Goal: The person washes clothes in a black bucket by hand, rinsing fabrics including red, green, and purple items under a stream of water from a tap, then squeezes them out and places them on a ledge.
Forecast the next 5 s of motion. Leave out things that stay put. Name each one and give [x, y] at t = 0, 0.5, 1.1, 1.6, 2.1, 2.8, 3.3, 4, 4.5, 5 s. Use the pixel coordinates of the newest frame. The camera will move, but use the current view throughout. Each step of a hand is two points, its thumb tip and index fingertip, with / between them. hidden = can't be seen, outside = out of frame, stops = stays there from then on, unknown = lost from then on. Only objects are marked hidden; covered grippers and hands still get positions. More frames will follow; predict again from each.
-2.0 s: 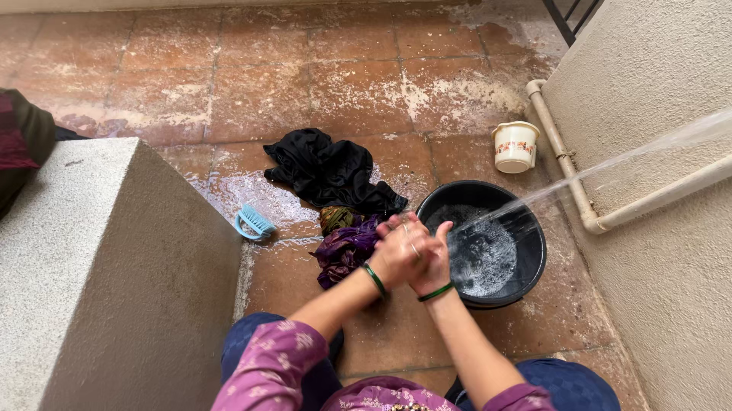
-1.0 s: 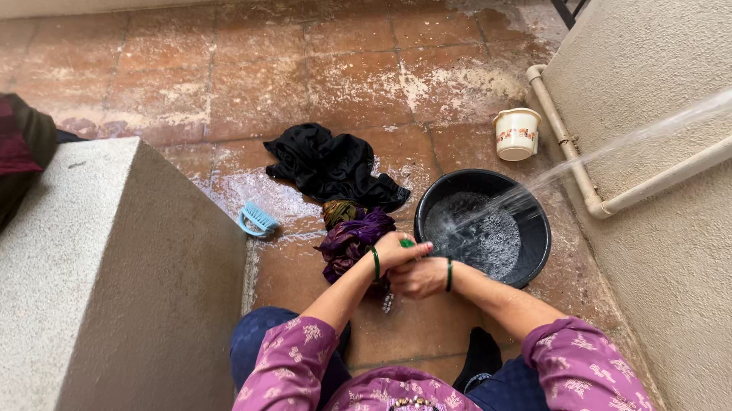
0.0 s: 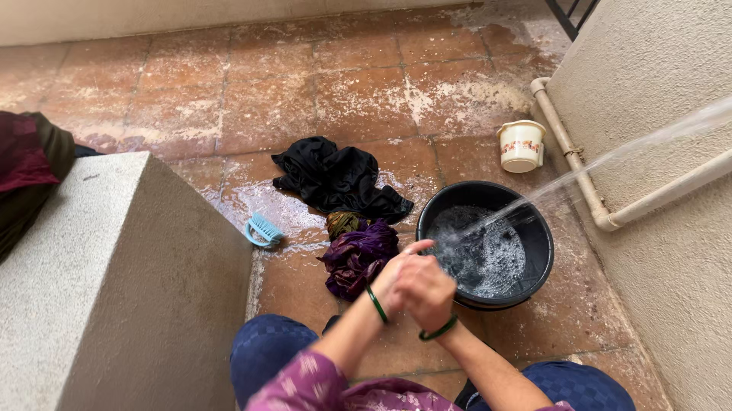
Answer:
small green cloth: hidden hidden hidden [395, 281] [379, 259] outside outside hidden hidden hidden
long purple and olive fabric: [358, 251] [358, 251] [358, 251] [358, 251] [358, 251] [358, 251] [358, 251] [363, 265] [422, 211] [453, 257]
left hand: [424, 249]/[434, 240] [427, 305]/[423, 308] [429, 303]/[430, 301] [409, 266]/[410, 267] [356, 258]/[365, 248] outside outside [248, 175]/[192, 140] [337, 256]/[318, 218] [397, 246]/[381, 232]
right hand: [401, 283]/[400, 283] [368, 329]/[373, 327] [378, 309]/[384, 312] [381, 312]/[379, 311] [396, 252]/[391, 243] [383, 243]/[380, 234] [359, 275]/[358, 245] [379, 269]/[391, 255] [451, 205]/[470, 198] [504, 251]/[530, 255]

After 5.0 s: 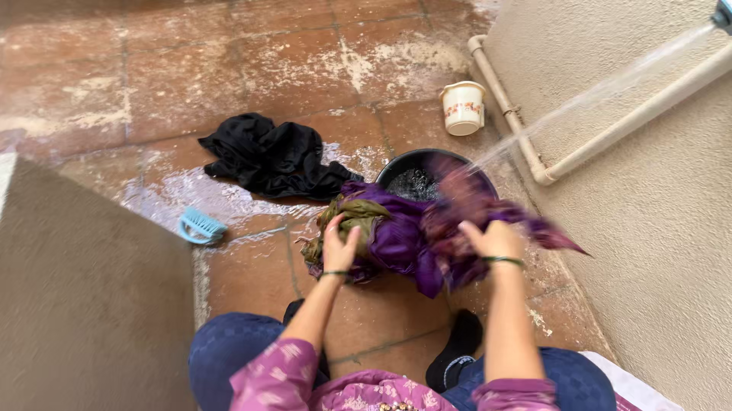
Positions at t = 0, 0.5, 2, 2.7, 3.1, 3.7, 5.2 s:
long purple and olive fabric: [414, 234] [396, 231] [418, 220] [418, 211] [420, 230] [422, 218] [524, 249]
left hand: [358, 230]/[340, 217] [311, 248]/[333, 265] [416, 248]/[405, 247] [406, 206]/[392, 183] [411, 249]/[410, 238] [402, 242]/[399, 240] [447, 255]/[444, 239]
right hand: [462, 224]/[486, 225] [416, 241]/[415, 215] [422, 260]/[421, 257] [438, 231]/[431, 215] [430, 250]/[414, 227] [428, 272]/[414, 258] outside

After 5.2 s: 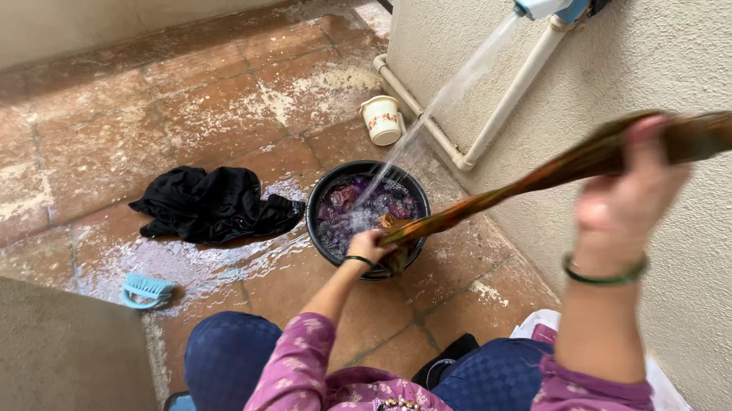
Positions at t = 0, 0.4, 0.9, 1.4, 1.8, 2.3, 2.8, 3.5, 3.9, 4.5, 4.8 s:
long purple and olive fabric: [440, 219] [428, 192] [397, 207] [387, 211] [391, 213] [389, 216] [384, 217] [417, 207] [388, 220] [470, 242] [481, 262]
left hand: [393, 247]/[388, 235] [335, 127]/[340, 122] [272, 142]/[273, 139] [251, 141]/[252, 135] [251, 144]/[255, 142] [250, 150]/[254, 144] [244, 155]/[247, 149] [329, 166]/[330, 159] [448, 213]/[451, 204] [424, 228]/[429, 214] [400, 248]/[389, 230]
right hand: [634, 132]/[639, 138] [637, 181]/[632, 180] [552, 211]/[561, 199] [553, 236]/[557, 229] [568, 230]/[578, 223] [559, 232]/[551, 221] [530, 242]/[523, 225] [582, 209]/[565, 194] [434, 235]/[459, 191] [606, 222]/[628, 216] outside

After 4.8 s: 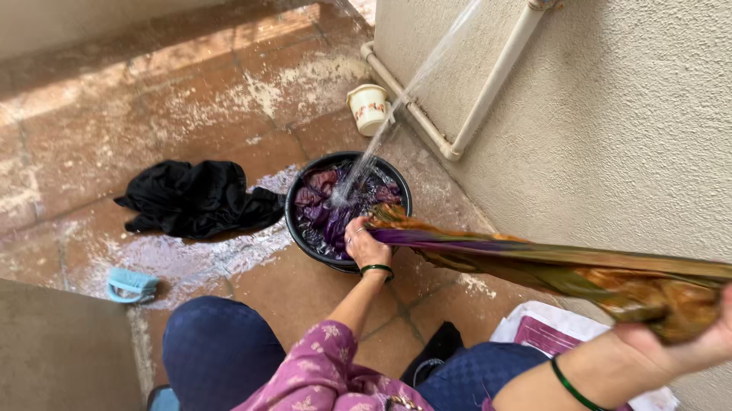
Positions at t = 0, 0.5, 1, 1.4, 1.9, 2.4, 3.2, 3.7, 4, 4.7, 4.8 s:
long purple and olive fabric: [446, 248] [426, 196] [428, 226] [419, 218] [382, 229] [370, 230] [357, 225] [358, 239] [365, 229] [360, 227] [377, 236]
left hand: [376, 235]/[364, 217] [284, 45]/[294, 53] [329, 183]/[329, 174] [307, 173]/[311, 178] [266, 194]/[261, 191] [270, 190]/[262, 177] [365, 245]/[347, 233] [330, 244]/[319, 228] [334, 210]/[334, 204] [377, 239]/[372, 234] [363, 241]/[356, 239]
right hand: outside/[728, 269] outside [626, 217]/[629, 222] [603, 214]/[608, 215] [535, 210]/[549, 208] [500, 216]/[501, 204] [431, 253]/[426, 215] [450, 255]/[445, 233] [482, 219]/[474, 221] [424, 216]/[424, 211] [491, 209]/[491, 207]

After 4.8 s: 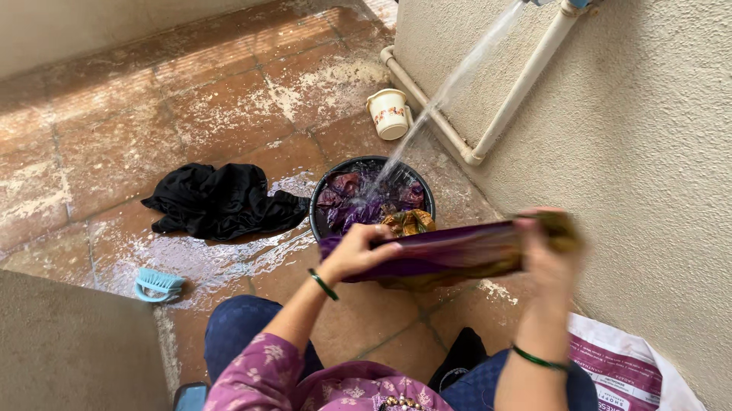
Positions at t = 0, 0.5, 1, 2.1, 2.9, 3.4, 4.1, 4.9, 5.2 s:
long purple and olive fabric: [412, 243] [449, 239] [400, 242] [459, 271] [444, 220] [427, 215] [397, 227] [439, 246] [458, 259]
left hand: [397, 248]/[389, 245] [365, 185]/[365, 185] [454, 225]/[456, 211] [405, 245]/[411, 236] [268, 70]/[277, 59] [367, 174]/[368, 162] [448, 235]/[455, 231] [429, 239]/[431, 230] [421, 262]/[418, 244]
right hand: [529, 216]/[529, 215] [614, 228]/[632, 200] [451, 239]/[462, 209] [662, 321]/[723, 313] [710, 262]/[720, 260] [541, 221]/[522, 215] [433, 249]/[466, 206] [519, 231]/[540, 233] [582, 246]/[614, 244]

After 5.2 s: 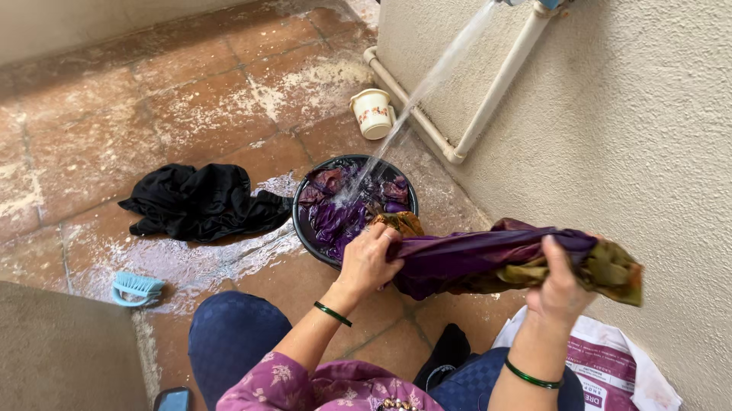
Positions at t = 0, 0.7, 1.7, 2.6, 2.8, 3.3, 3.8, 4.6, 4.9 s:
long purple and olive fabric: [435, 253] [426, 237] [385, 234] [433, 265] [452, 274] [447, 240] [392, 212] [448, 253] [448, 253]
left hand: [399, 257]/[396, 240] [320, 184]/[329, 165] [447, 232]/[439, 227] [356, 242]/[348, 236] [312, 187]/[327, 185] [310, 137]/[307, 132] [420, 190]/[421, 181] [406, 238]/[399, 217] [361, 194]/[359, 191]
right hand: [551, 239]/[580, 236] [561, 236]/[593, 225] [443, 247]/[459, 230] [530, 305]/[553, 300] [628, 329]/[656, 333] [636, 253]/[647, 257] [461, 238]/[484, 222] [587, 265]/[623, 263] [655, 270]/[693, 269]

